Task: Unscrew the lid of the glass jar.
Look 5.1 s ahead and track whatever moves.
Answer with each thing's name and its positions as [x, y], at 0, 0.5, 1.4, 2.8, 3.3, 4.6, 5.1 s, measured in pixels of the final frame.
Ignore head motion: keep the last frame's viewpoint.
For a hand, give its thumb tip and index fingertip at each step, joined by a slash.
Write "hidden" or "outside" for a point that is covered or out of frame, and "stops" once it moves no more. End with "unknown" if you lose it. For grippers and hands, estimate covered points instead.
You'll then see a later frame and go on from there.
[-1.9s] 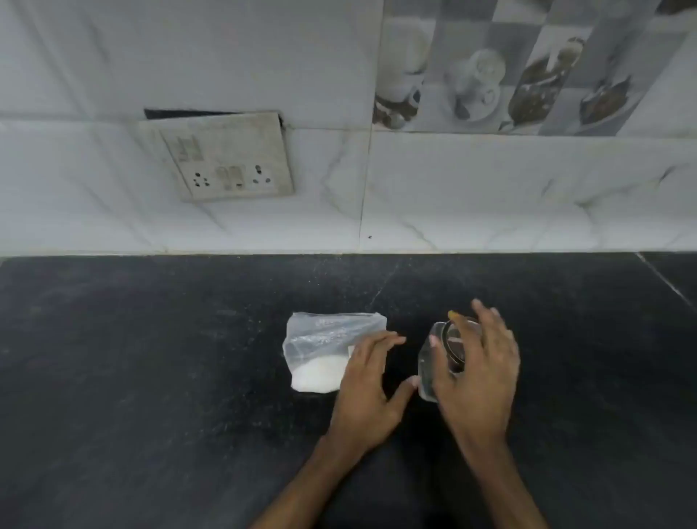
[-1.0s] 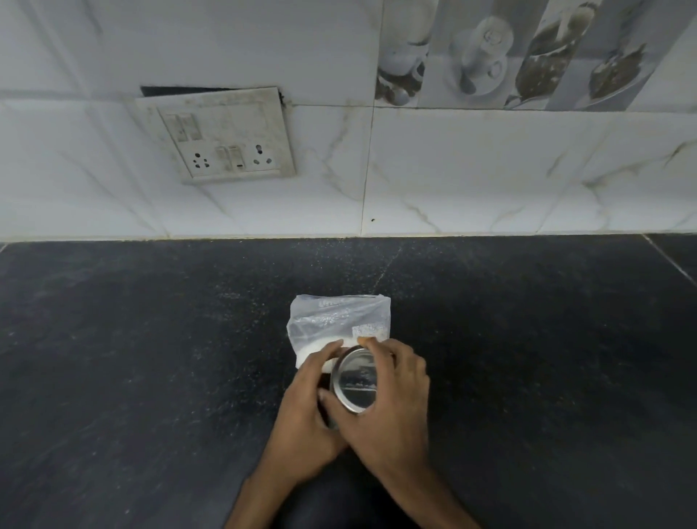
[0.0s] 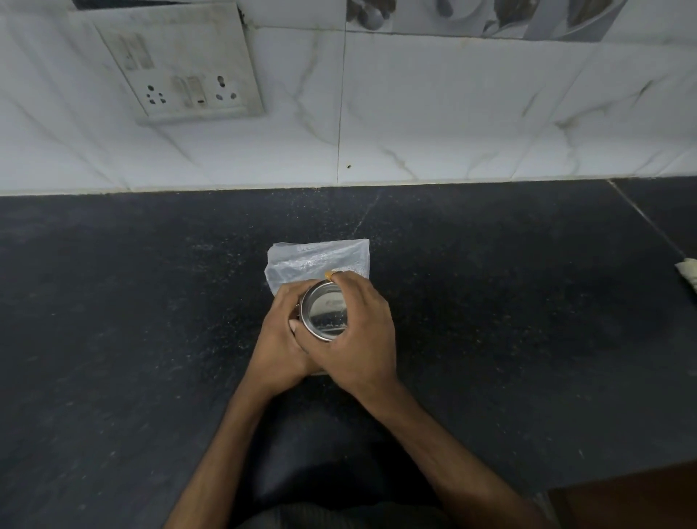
clear square glass jar: [320, 325] [326, 331] [328, 331] [327, 336] [331, 334] stops
left hand: [347, 349]/[328, 283] [349, 356]/[325, 281] [344, 358]/[309, 267] stops
right hand: [294, 320]/[331, 272] [295, 346]/[318, 270] [299, 327]/[295, 287] [313, 320]/[301, 288] [304, 320]/[305, 273] [296, 345]/[360, 248] [305, 345]/[336, 253]

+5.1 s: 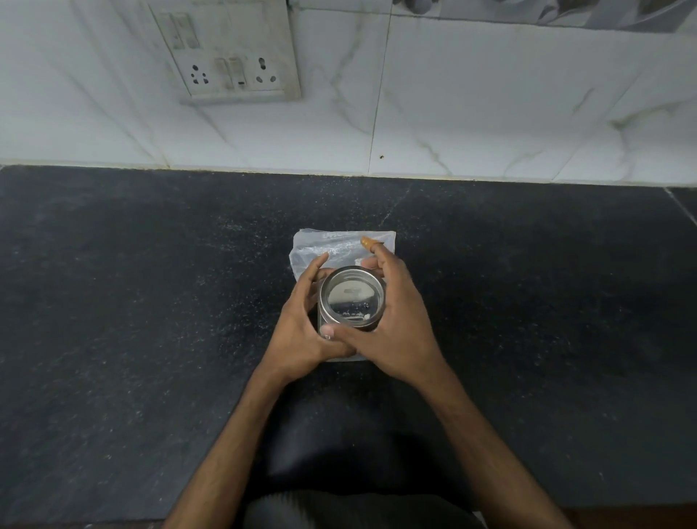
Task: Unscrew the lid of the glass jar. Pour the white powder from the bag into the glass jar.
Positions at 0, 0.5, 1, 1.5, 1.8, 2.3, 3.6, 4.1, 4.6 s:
round metal-rimmed jar lid: [353, 298] [353, 299] [350, 298] [351, 298] [348, 301] [342, 310] [412, 319] stops
left hand: [364, 347]/[332, 256] [366, 349]/[331, 256] [362, 349]/[330, 259] [365, 351]/[331, 259] [366, 352]/[330, 260] [365, 353]/[331, 273] [365, 351]/[332, 254] [352, 369]/[299, 248] [287, 204]/[300, 218]
right hand: [322, 330]/[361, 242] [334, 323]/[351, 251] [330, 327]/[341, 242] [327, 323]/[344, 239] [343, 330]/[322, 263] [340, 320]/[305, 296] [390, 333]/[412, 332] [368, 218]/[381, 209] [371, 223]/[378, 183]

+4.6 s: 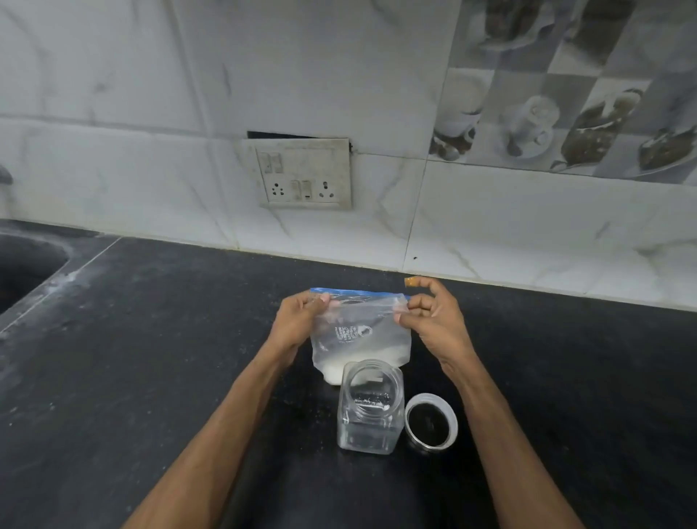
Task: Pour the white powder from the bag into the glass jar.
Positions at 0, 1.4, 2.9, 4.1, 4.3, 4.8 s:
zip bag of white powder: [359, 335] [353, 321] [353, 295] [354, 304] [356, 307] [374, 315]
left hand: [327, 295]/[336, 308] [325, 285]/[326, 275] [342, 259]/[347, 251] [313, 284]/[313, 272] [314, 288]/[314, 277] [328, 301]/[328, 286]
right hand: [396, 320]/[404, 287] [401, 294]/[406, 293] [405, 309]/[400, 301] [415, 301]/[424, 282] [418, 301]/[427, 286] [440, 294]/[454, 286]

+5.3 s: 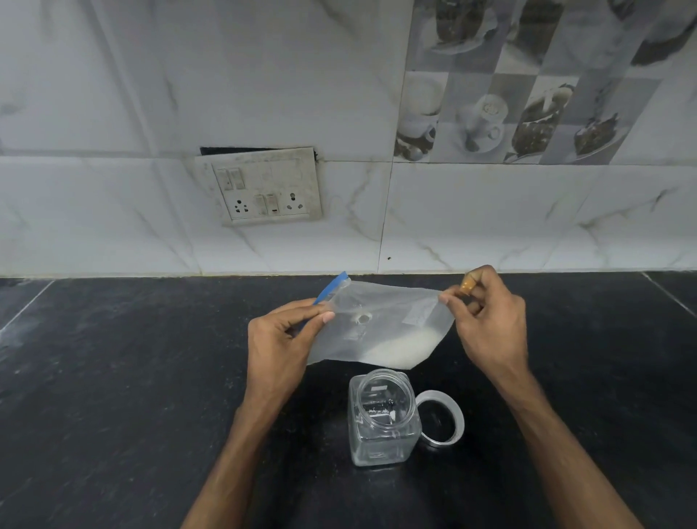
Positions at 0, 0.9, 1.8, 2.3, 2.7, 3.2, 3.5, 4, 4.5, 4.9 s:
zip bag of white powder: [379, 323] [380, 324] [389, 327] [414, 319] [468, 331] [460, 348] [451, 351] [436, 349] [436, 353] [445, 359]
left hand: [331, 317]/[331, 301] [334, 316]/[334, 302] [339, 326]/[340, 311] [361, 320]/[358, 302] [403, 342]/[402, 322] [393, 394]/[398, 387] [381, 395]/[387, 387] [377, 396]/[380, 388] [377, 396]/[377, 394] [376, 396]/[374, 389]
right hand: [442, 294]/[461, 296] [451, 303]/[433, 296] [451, 296]/[453, 292] [485, 281]/[489, 276] [546, 279]/[547, 277] [533, 301]/[534, 292] [523, 295]/[536, 270] [507, 292]/[517, 277] [507, 325]/[506, 290] [511, 313]/[513, 308]

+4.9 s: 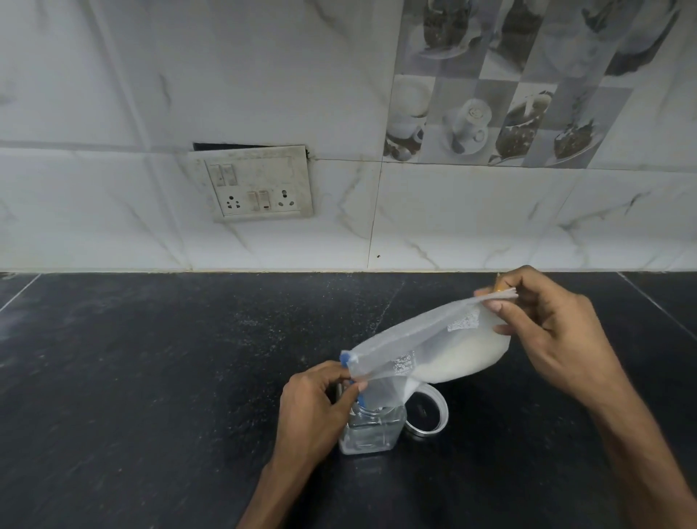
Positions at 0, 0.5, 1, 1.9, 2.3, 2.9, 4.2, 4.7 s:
zip bag of white powder: [428, 346] [421, 337] [416, 334] [413, 333] [411, 330] [408, 329] [407, 327] [401, 331]
right hand: [489, 301]/[491, 296] [479, 309]/[480, 296] [486, 303]/[491, 265] [481, 304]/[488, 272] [479, 299]/[484, 270] [477, 296]/[481, 268] [476, 294]/[480, 265] [471, 297]/[476, 266]

